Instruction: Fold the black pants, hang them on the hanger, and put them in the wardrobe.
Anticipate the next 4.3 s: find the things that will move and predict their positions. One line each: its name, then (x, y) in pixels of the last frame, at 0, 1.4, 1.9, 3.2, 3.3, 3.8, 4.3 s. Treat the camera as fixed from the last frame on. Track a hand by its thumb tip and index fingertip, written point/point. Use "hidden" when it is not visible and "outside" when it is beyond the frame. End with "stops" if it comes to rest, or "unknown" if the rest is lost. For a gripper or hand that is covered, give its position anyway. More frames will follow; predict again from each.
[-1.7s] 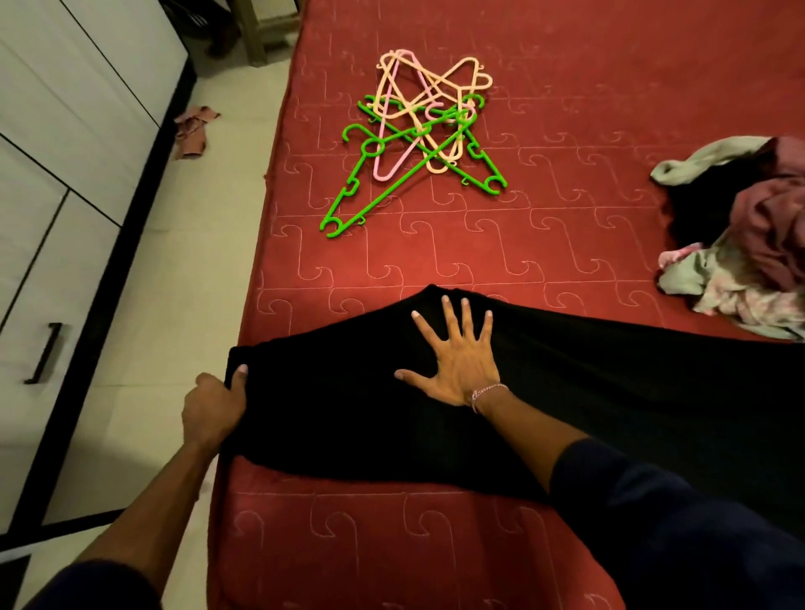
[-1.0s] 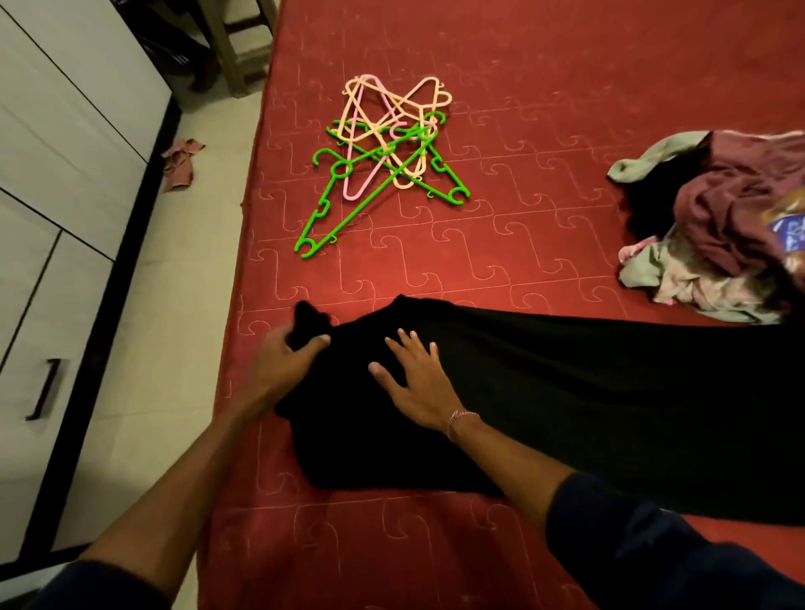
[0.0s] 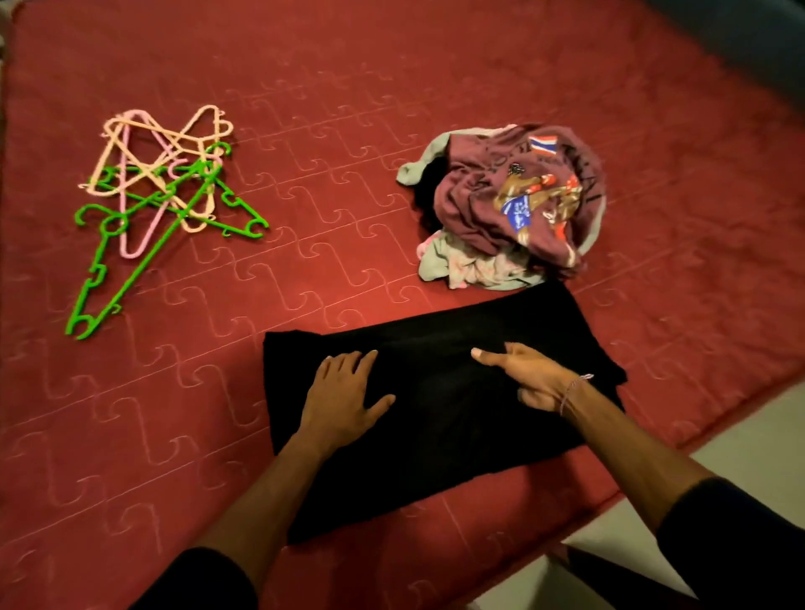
black pants: (440, 402) (465, 393) (314, 404) (283, 403) stops
left hand: (392, 392)/(372, 344) (324, 364)/(324, 382) (137, 387)/(142, 405) (134, 445)/(98, 467) (114, 412)/(82, 431) (93, 322)/(47, 331) (124, 305)/(118, 326)
right hand: (474, 355)/(477, 363) (553, 323)/(556, 310) (416, 323)/(415, 309) (390, 363)/(425, 327) (359, 343)/(389, 306) (226, 307)/(234, 284) (177, 301)/(180, 285)

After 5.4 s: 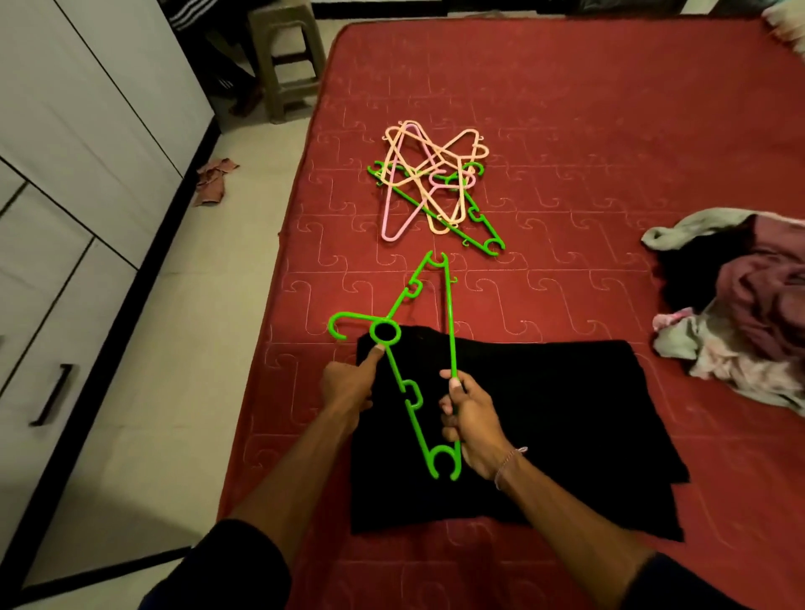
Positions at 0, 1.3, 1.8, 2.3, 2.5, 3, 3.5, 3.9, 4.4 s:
black pants: (528, 428) (516, 434) (538, 432) (548, 431) (547, 431) (566, 424) (567, 427) (556, 423) (568, 420)
green plastic hanger: (413, 342) (363, 404) (407, 392) (455, 390) (451, 390) (461, 387) (463, 388) (460, 383) (483, 322)
left hand: (380, 345)/(368, 375) (340, 432)/(344, 416) (385, 416)/(390, 409) (448, 409)/(455, 411) (444, 409)/(451, 412) (456, 393)/(470, 398) (458, 396)/(471, 403) (457, 390)/(468, 397) (502, 332)/(491, 351)
right hand: (454, 381)/(439, 377) (367, 414)/(371, 413) (421, 386)/(417, 388) (587, 430)/(577, 435) (577, 404)/(594, 407) (654, 401)/(650, 407) (625, 395)/(636, 373) (563, 436)/(568, 392) (584, 283)/(624, 227)

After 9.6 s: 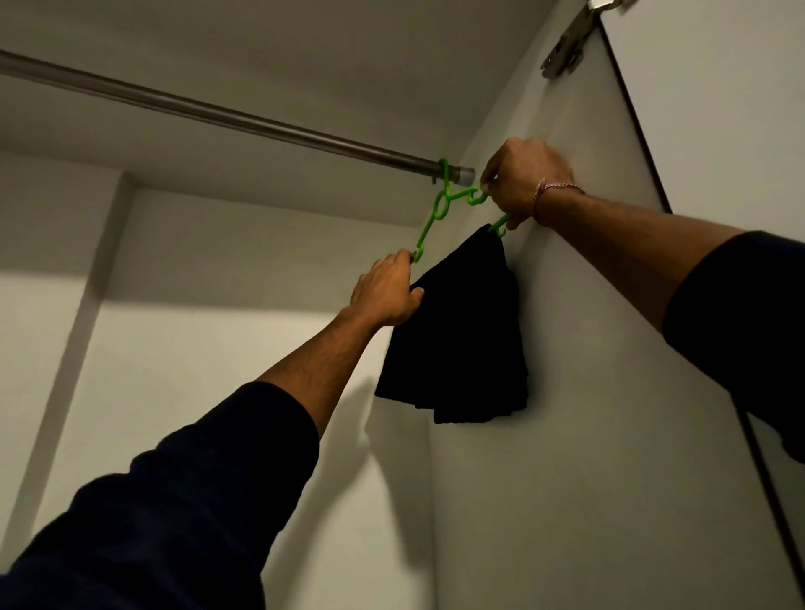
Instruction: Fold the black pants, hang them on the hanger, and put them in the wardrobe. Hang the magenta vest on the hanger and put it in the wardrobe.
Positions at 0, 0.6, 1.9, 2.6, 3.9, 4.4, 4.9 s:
left hand: (424, 290)/(410, 259) (423, 312)/(410, 279) unknown
right hand: (485, 179)/(488, 179) (498, 178)/(525, 160) unknown

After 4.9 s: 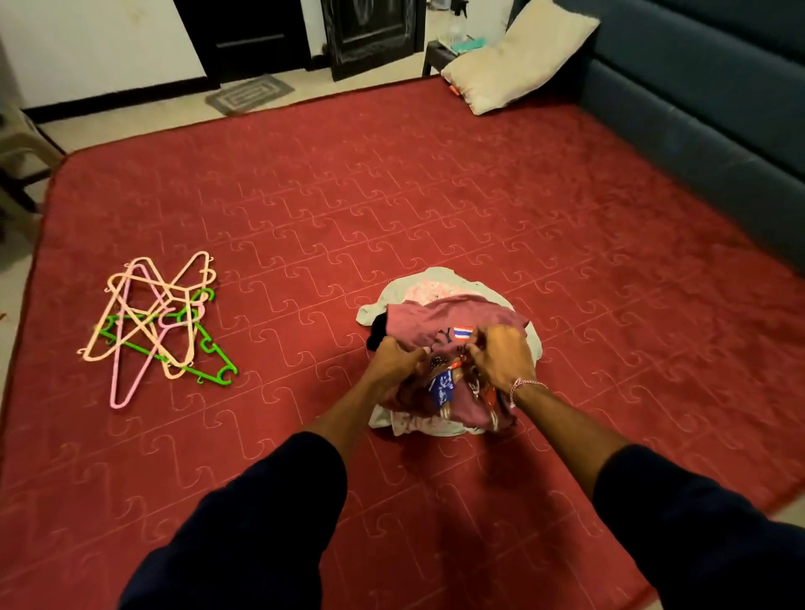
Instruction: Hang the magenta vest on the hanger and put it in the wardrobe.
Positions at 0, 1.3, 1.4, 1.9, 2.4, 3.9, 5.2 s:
magenta Muay Thai vest: (453, 358) (474, 475) (475, 491) (346, 522) outside hidden hidden
left hand: (426, 351)/(422, 360) (412, 411)/(417, 417) (409, 419)/(406, 428) (309, 415)/(310, 414) outside unknown
right hand: (476, 340)/(479, 341) (456, 462)/(452, 465) (442, 489)/(459, 494) (346, 475)/(355, 434) (117, 518)/(210, 492) outside unknown

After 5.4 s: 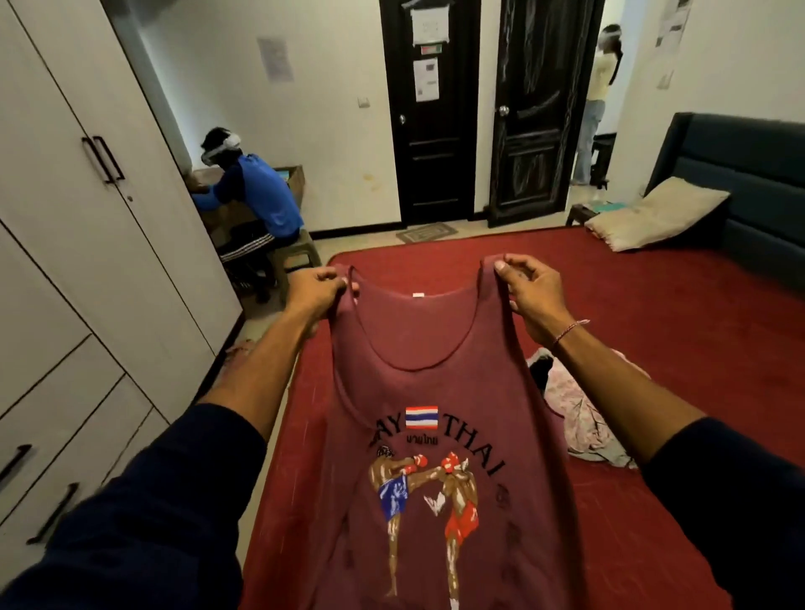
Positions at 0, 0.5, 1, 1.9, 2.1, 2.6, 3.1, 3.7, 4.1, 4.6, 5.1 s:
green plastic hanger: (396, 357) (396, 357) (396, 357) (393, 357) (389, 349) (383, 376) (409, 388) (399, 388) (395, 365) (397, 366) (385, 361)
magenta Muay Thai vest: (425, 465) (419, 500) (423, 513) (428, 504) stops
peach plastic hanger: (388, 332) (388, 332) (388, 332) (388, 332) (388, 332) (366, 348) (388, 353) (398, 360) (406, 361) (416, 371) (420, 372)
left hand: (346, 288)/(351, 284) (372, 394)/(368, 384) (373, 407)/(363, 402) (426, 418)/(407, 394) (426, 423)/(408, 393) (412, 415)/(399, 397) (374, 430)/(358, 429) (368, 415)/(368, 417) (360, 411)/(361, 410) (369, 413)/(369, 411) (370, 419)/(373, 414)
right hand: (495, 266)/(497, 262) (452, 381)/(452, 370) (447, 400)/(454, 395) (415, 375)/(413, 383) (418, 358)/(412, 360) (416, 372)/(419, 379) (454, 384)/(453, 390) (453, 391)/(453, 401) (451, 401)/(443, 401) (428, 399)/(437, 409) (417, 405)/(418, 406)

